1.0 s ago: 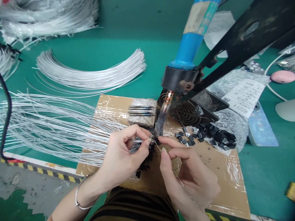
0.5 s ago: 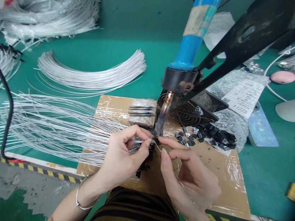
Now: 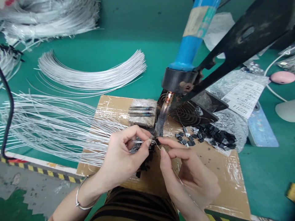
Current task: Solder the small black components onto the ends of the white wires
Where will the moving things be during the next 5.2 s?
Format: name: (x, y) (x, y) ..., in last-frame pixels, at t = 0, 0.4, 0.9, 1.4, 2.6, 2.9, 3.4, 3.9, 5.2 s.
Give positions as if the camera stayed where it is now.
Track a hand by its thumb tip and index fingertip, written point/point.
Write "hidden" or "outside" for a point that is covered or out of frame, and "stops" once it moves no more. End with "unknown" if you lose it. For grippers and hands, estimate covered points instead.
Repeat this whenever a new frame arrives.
thin silver solder wire: (178, 178) (178, 178) (178, 179) (195, 177) (228, 173) (229, 174) (229, 174) hidden (172, 177)
pair of white wires: hidden hidden hidden hidden hidden (116, 87) (112, 82) (109, 124) (135, 160)
left hand: (150, 142)/(149, 147) (150, 142)/(149, 146) (150, 142)/(149, 147) (144, 139)/(144, 144) (117, 88)/(117, 90) (115, 86)/(115, 88) (112, 82)/(110, 83) (99, 122)/(94, 126) (140, 162)/(143, 166)
right hand: (161, 154)/(163, 161) (160, 153)/(162, 160) (161, 153)/(162, 159) (177, 150)/(178, 158) (206, 147)/(207, 151) stops

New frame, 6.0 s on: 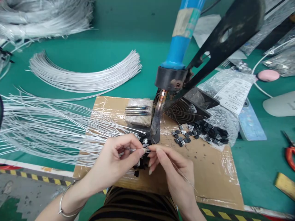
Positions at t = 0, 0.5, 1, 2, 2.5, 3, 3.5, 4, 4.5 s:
thin silver solder wire: (180, 172) (176, 167) (180, 167) (177, 168) (177, 167) (177, 166) (182, 166) (182, 167) (178, 169)
left hand: (145, 149)/(142, 158) (145, 150)/(142, 160) (146, 153)/(142, 164) (144, 149)/(144, 159) (144, 151)/(144, 159) (144, 150)/(146, 158) (144, 153)/(145, 163) (144, 152)/(146, 162) (145, 151)/(147, 160)
right hand: (157, 150)/(149, 150) (151, 153)/(147, 153) (152, 155)/(149, 160) (153, 151)/(148, 158) (153, 153)/(148, 154) (153, 152)/(149, 156) (155, 155)/(153, 162) (156, 153)/(151, 160) (155, 153)/(151, 157)

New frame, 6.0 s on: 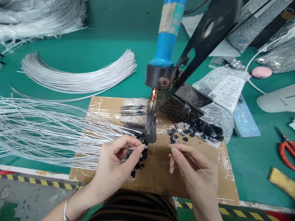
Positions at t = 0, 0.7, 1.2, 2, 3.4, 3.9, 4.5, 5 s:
thin silver solder wire: (197, 165) (181, 173) (178, 172) (174, 170) stops
pair of white wires: (130, 149) (131, 152) (131, 150) (129, 140) stops
small black component: (171, 146) (149, 150) (151, 149) (148, 138) stops
left hand: (140, 147)/(141, 153) (145, 151)/(145, 159) (145, 149)/(144, 156) (142, 139)/(142, 144) stops
right hand: (171, 150)/(170, 147) (152, 150)/(150, 147) (170, 151)/(155, 140) (158, 153)/(162, 165) (157, 150)/(161, 162) stops

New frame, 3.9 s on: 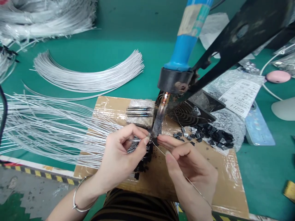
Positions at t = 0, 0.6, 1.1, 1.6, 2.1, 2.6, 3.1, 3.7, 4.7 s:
thin silver solder wire: (185, 177) (185, 177) (184, 178) (183, 178) (181, 178) (181, 178) stops

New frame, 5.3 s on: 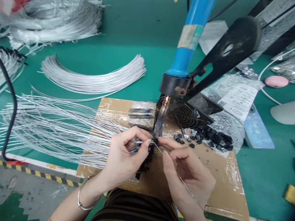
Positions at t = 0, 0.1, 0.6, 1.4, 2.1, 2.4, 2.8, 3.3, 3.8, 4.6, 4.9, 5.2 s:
thin silver solder wire: (179, 177) (179, 177) (177, 178) (177, 178) (176, 178) (176, 178) (176, 179) (176, 180) (176, 179) (177, 180) (229, 182) (231, 162)
pair of white wires: (136, 142) (137, 142) (136, 142) (136, 143) (136, 143) (136, 143) (136, 144) (136, 144) (136, 143) (136, 144) (131, 143) (126, 141)
small black component: (156, 141) (156, 141) (156, 141) (156, 142) (155, 142) (155, 142) (155, 142) (155, 143) (155, 143) (155, 143) (149, 141) (143, 140)
left hand: (149, 141)/(149, 148) (149, 142)/(149, 147) (149, 143)/(148, 148) (149, 143)/(149, 149) (149, 143)/(149, 149) (150, 143)/(149, 149) (149, 143)/(149, 149) (149, 143)/(149, 150) (149, 143)/(148, 148) (149, 143)/(148, 150) (141, 141)/(140, 148) (134, 138)/(137, 140)
right hand: (164, 155)/(166, 165) (164, 155)/(165, 165) (161, 155)/(163, 165) (161, 155)/(162, 164) (161, 154)/(161, 163) (160, 154)/(161, 162) (161, 154)/(161, 163) (160, 155)/(161, 162) (160, 153)/(161, 162) (162, 154)/(163, 163) (207, 150)/(212, 152) (246, 159)/(226, 156)

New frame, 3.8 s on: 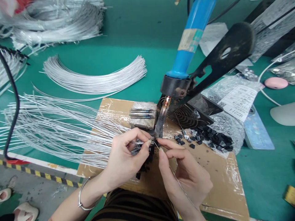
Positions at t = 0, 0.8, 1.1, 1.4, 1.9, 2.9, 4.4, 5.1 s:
thin silver solder wire: (177, 179) (178, 180) (229, 182) (230, 163) (227, 162) (230, 170) (186, 183) (181, 188)
pair of white wires: (137, 143) (137, 144) (131, 143) (126, 140) hidden hidden hidden hidden
small black component: (156, 142) (155, 143) (149, 141) (144, 140) hidden hidden hidden hidden
pair of white wires: hidden hidden hidden hidden hidden (110, 84) (135, 158) (141, 162)
left hand: (150, 142)/(149, 148) (149, 143)/(149, 150) (141, 141)/(140, 148) (134, 137)/(138, 140) (120, 91)/(118, 88) (111, 84)/(109, 88) (117, 151)/(112, 160) (152, 164)/(152, 175)
right hand: (161, 153)/(161, 161) (163, 154)/(163, 162) (207, 150)/(212, 152) (245, 159)/(226, 156) (233, 154)/(217, 153) (224, 152)/(208, 153) (158, 163)/(160, 175) (157, 166)/(157, 178)

